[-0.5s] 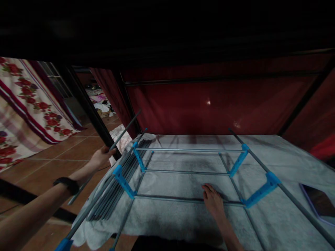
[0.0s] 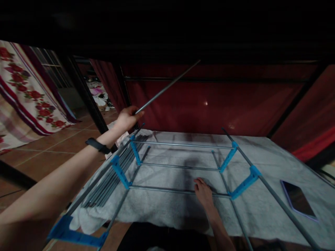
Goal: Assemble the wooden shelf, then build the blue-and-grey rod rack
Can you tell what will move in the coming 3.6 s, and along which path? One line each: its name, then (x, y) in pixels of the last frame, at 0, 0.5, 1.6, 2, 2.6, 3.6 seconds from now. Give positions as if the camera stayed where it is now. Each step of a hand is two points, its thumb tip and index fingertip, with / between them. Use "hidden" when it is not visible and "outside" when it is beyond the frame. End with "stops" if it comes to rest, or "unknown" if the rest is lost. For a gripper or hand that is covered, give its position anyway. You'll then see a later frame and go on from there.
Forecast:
grey metal rod: (148, 104) (192, 132) (182, 177) (186, 176) (180, 176) (176, 176)
left hand: (143, 113)/(141, 116) (176, 139)/(175, 140) (163, 177)/(166, 179) (147, 176)/(149, 173) (145, 175)/(142, 171) (141, 176)/(142, 172)

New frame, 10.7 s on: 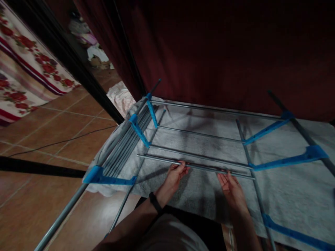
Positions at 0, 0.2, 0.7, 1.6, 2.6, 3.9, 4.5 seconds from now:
grey metal rod: (193, 166) (194, 166) (199, 166) (201, 165) (196, 144) (196, 143) (196, 139)
left hand: (186, 165)/(183, 165) (188, 166)/(186, 165) (187, 163)/(186, 161) (171, 154)/(170, 155) (171, 138)/(169, 139) (168, 135)/(168, 135) (172, 130)/(171, 130)
right hand: (227, 174)/(228, 176) (227, 175)/(227, 175) (230, 175)/(227, 174) (231, 175)/(233, 173) (225, 152)/(227, 151) (231, 148)/(233, 148) (233, 149)/(233, 148)

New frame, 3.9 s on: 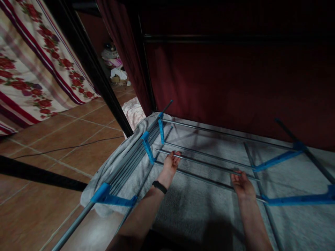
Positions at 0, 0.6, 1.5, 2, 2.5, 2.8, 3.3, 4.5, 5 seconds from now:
grey metal rod: (203, 163) (203, 160) (199, 159) (203, 172) (208, 183) (207, 191) (204, 193) (200, 188) (197, 187)
left hand: (175, 152)/(174, 152) (180, 149)/(179, 148) (182, 151)/(179, 148) (181, 162)/(179, 161) (186, 169)/(184, 169) (182, 178)/(178, 179) (178, 180)/(174, 183) (174, 179)/(175, 177) (176, 179)/(176, 177)
right hand: (241, 173)/(243, 174) (243, 175)/(244, 173) (246, 175)/(247, 175) (252, 193)/(252, 193) unknown

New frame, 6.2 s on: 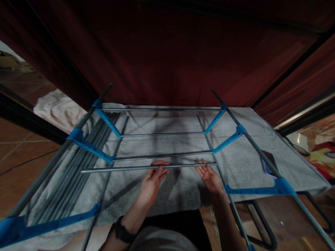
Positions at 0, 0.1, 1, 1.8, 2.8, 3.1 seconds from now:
grey metal rod: (154, 167) (148, 168) (156, 91) (162, 168) (163, 167) (170, 166)
left hand: (163, 167)/(163, 164) (169, 166)/(169, 163) (162, 151)/(162, 139) (158, 170)/(162, 167) (143, 171)/(147, 169) (132, 171)/(137, 168)
right hand: (206, 164)/(205, 163) (205, 165)/(204, 164) (189, 174)/(186, 176) (201, 165)/(201, 163) (209, 163)/(210, 162) (214, 165)/(217, 166)

